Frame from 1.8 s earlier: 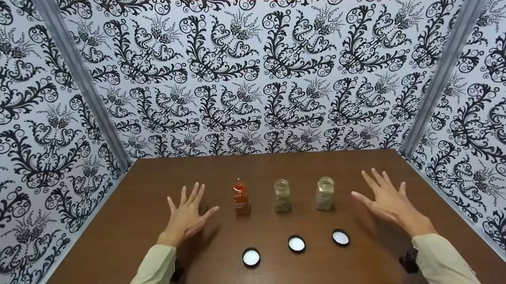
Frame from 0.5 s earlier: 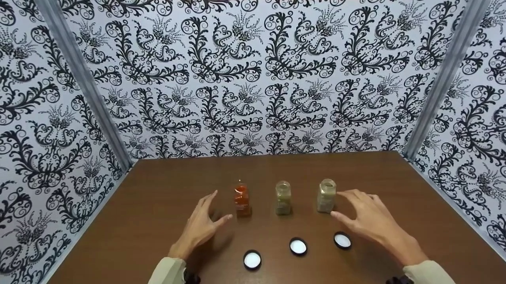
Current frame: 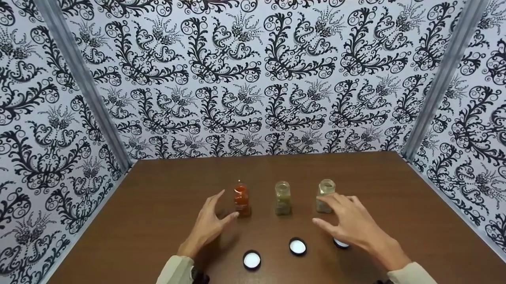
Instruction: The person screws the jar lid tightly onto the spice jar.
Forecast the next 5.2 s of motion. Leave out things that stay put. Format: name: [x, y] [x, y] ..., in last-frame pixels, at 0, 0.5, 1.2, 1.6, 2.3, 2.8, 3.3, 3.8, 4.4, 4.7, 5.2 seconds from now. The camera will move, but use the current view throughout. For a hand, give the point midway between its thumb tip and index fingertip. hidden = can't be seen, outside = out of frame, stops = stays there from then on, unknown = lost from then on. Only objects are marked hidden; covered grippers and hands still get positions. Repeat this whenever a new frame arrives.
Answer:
black jar lid with white liner: [251, 260] [251, 260] [251, 260] [251, 260] [251, 260] [250, 259] [250, 260] [247, 250] [244, 232] [246, 219] [244, 204]
left hand: [232, 204] [237, 202] [243, 200] [244, 199] [243, 199] stops
right hand: [318, 210] [296, 218] [266, 225] [253, 235] [242, 258] [244, 268] [247, 270] [244, 256] [242, 236] [243, 224] [240, 206]

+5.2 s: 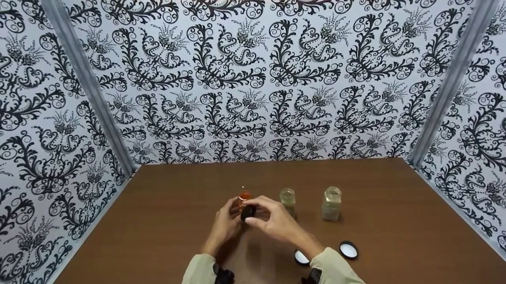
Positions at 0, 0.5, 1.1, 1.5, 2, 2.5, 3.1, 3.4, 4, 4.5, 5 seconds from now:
black jar lid with white liner: [248, 212] [248, 203] [246, 193] stops
right hand: [245, 213] [247, 203] [246, 194] [246, 194] [246, 196] [245, 197] [244, 198] [243, 198] [243, 197] [245, 193] [245, 193]

